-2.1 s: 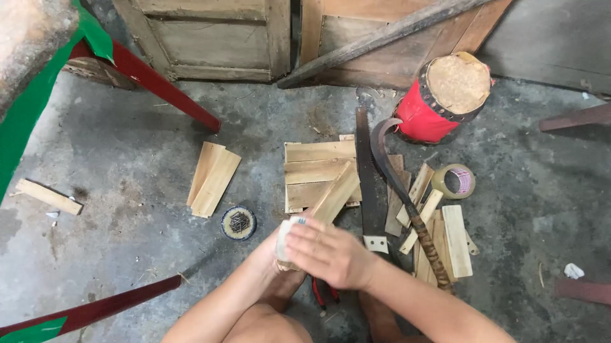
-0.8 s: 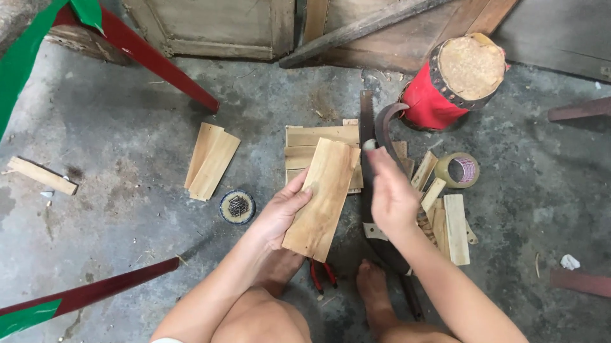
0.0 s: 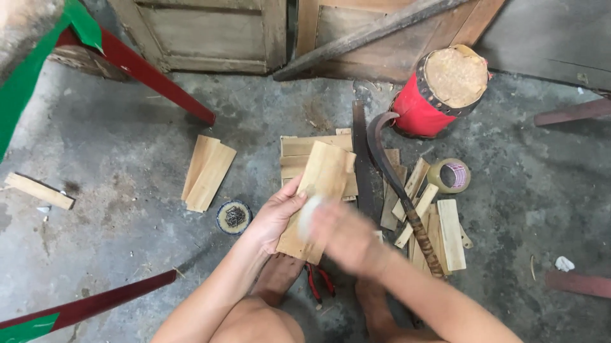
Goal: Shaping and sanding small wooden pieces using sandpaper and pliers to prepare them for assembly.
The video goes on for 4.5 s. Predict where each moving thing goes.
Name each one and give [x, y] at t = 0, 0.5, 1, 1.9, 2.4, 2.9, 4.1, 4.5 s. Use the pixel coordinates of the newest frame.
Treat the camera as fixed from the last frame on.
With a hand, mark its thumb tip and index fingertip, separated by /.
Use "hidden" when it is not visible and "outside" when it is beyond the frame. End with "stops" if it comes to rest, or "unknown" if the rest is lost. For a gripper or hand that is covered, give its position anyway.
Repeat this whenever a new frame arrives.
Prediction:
light wooden slat: [318, 195] [315, 213] [318, 202] [307, 208] [308, 206] [323, 208] [319, 190] [323, 192]
maroon sandpaper with white backing: [311, 217] [346, 183] [306, 229] [350, 177] [374, 180] [372, 180] [398, 175] [388, 172]
left hand: [307, 193]/[308, 172] [311, 203]/[315, 178] [304, 202]/[311, 179] [293, 187]/[313, 180] [294, 186]/[313, 181] [294, 199]/[339, 223] [290, 201]/[326, 202] [293, 200]/[328, 204]
right hand: [319, 233]/[306, 222] [347, 199]/[338, 189] [320, 255]/[302, 242] [348, 196]/[341, 182] [390, 173]/[382, 163] [386, 171]/[375, 164] [405, 178]/[405, 168] [395, 187]/[385, 172]

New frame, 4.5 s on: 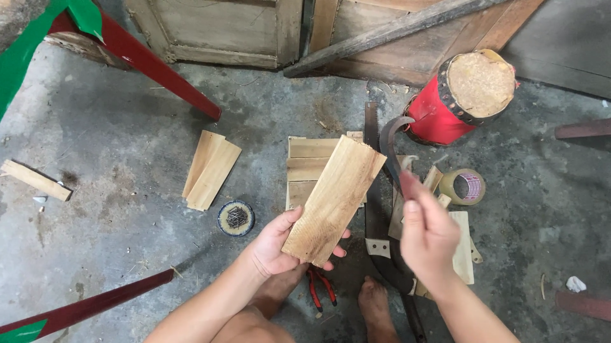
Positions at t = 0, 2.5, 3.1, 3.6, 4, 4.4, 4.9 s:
light wooden slat: [334, 201] [334, 207] [346, 193] [338, 211] [353, 196] [354, 195] [333, 223]
maroon sandpaper with white backing: [409, 187] [372, 175] [322, 213] [384, 167] [324, 217] [333, 209] [340, 194]
left hand: [302, 208]/[338, 213] [313, 204]/[341, 221] [307, 203]/[334, 213] [315, 207]/[338, 222] [320, 213]/[338, 225] stops
right hand: [415, 203]/[405, 186] [373, 195]/[364, 179] [338, 224]/[320, 211] [378, 184]/[369, 170] [331, 235]/[322, 220] [346, 220]/[337, 208] [356, 207]/[343, 195]

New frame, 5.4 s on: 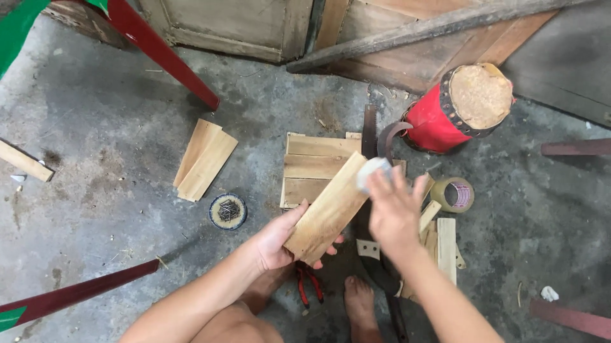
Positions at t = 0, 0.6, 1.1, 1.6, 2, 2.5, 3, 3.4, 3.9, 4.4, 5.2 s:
light wooden slat: [330, 209] [328, 194] [331, 203] [325, 218] [325, 198] [322, 180] [326, 199] [333, 190] [334, 199] [329, 209] [333, 213]
maroon sandpaper with white backing: [376, 176] [339, 209] [307, 244] [367, 182] [390, 169] [327, 215] [346, 194] [325, 213] [310, 233] [360, 177] [376, 170]
left hand: [308, 200]/[336, 221] [306, 203]/[322, 209] [319, 215]/[329, 208] [321, 212]/[330, 208] [311, 209]/[313, 195] [302, 191]/[305, 174] [305, 199]/[313, 185] [305, 199]/[317, 186] [284, 187]/[321, 187] [275, 189]/[329, 196] [273, 191]/[330, 199]
right hand: [367, 201]/[362, 184] [344, 231]/[339, 215] [329, 248]/[312, 239] [358, 204]/[347, 189] [394, 195]/[388, 175] [341, 230]/[323, 222] [351, 217]/[340, 201] [339, 223]/[327, 208] [326, 241]/[309, 230] [351, 208]/[340, 193] [364, 195]/[357, 179]

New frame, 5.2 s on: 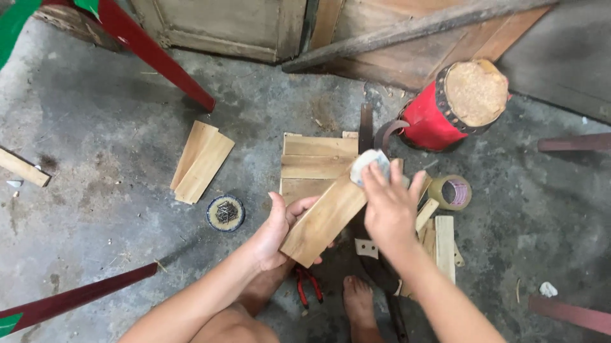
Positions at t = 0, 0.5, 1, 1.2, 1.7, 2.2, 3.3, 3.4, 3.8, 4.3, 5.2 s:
light wooden slat: [329, 212] [340, 200] [326, 211] [300, 170] [296, 164] [312, 179] [335, 200] [333, 202] [329, 210] [337, 208] [344, 204]
maroon sandpaper with white backing: [371, 169] [311, 221] [357, 180] [396, 169] [380, 191] [360, 227] [316, 239] [352, 190] [366, 180] [335, 201] [308, 221]
left hand: [269, 191]/[326, 199] [273, 188]/[320, 196] [280, 196]/[322, 197] [292, 195]/[291, 175] [285, 184]/[280, 178] [299, 192]/[302, 185] [319, 205]/[327, 197] [318, 206]/[325, 198] [319, 209]/[328, 207] [319, 214]/[329, 221] [315, 217]/[320, 232]
right hand: [361, 194]/[353, 178] [322, 234]/[308, 220] [364, 203]/[354, 185] [405, 188]/[400, 171] [391, 205]/[383, 193] [370, 229]/[365, 222] [333, 250]/[314, 235] [357, 218]/[344, 203] [349, 230]/[334, 220] [342, 223]/[330, 212] [329, 232]/[311, 225]

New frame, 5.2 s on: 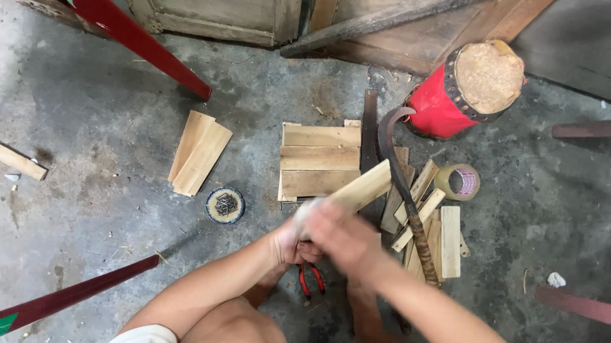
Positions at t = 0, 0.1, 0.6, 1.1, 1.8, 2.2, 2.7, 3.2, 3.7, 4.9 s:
light wooden slat: [347, 198] [336, 205] [340, 205] [345, 200] [340, 196] [343, 197] [348, 192] [347, 193] [343, 211] [309, 191]
maroon sandpaper with white backing: [310, 217] [370, 171] [378, 167] [332, 195] [376, 178] [382, 168] [341, 206] [324, 228] [386, 176] [381, 200]
left hand: [318, 211]/[323, 227] [319, 211]/[320, 229] [320, 210]/[321, 228] [321, 212]/[324, 227] [319, 199]/[318, 178] [324, 201]/[325, 173] [326, 205]/[329, 180] [326, 207]/[330, 181] [330, 216]/[333, 187] [298, 184]/[295, 186]
right hand: [331, 228]/[312, 221] [363, 203]/[351, 190] [373, 195]/[362, 181] [346, 215]/[335, 201] [371, 200]/[359, 188] [376, 191]/[368, 179] [355, 221]/[339, 211] [340, 237]/[326, 229] [384, 204]/[374, 190] [390, 201]/[388, 187]

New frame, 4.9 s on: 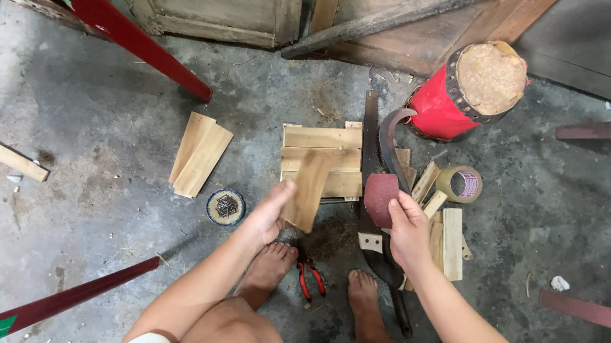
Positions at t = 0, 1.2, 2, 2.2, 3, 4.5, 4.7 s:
light wooden slat: [308, 191] [356, 191] [354, 196] [347, 203] [342, 189] [336, 194] [334, 199]
maroon sandpaper with white backing: [381, 199] [324, 216] [320, 228] [386, 165] [335, 214] [379, 185] [383, 183]
left hand: [296, 183]/[294, 185] [297, 187]/[342, 202] [284, 187]/[335, 192] [283, 188]/[338, 194] [276, 185]/[329, 189] [313, 208]/[324, 186] [319, 212]/[326, 198]
right hand: [390, 200]/[388, 185] [330, 235]/[312, 223] [330, 235]/[315, 223] [384, 193]/[377, 179] [338, 229]/[327, 222] [386, 207]/[374, 195] [397, 201]/[388, 188]

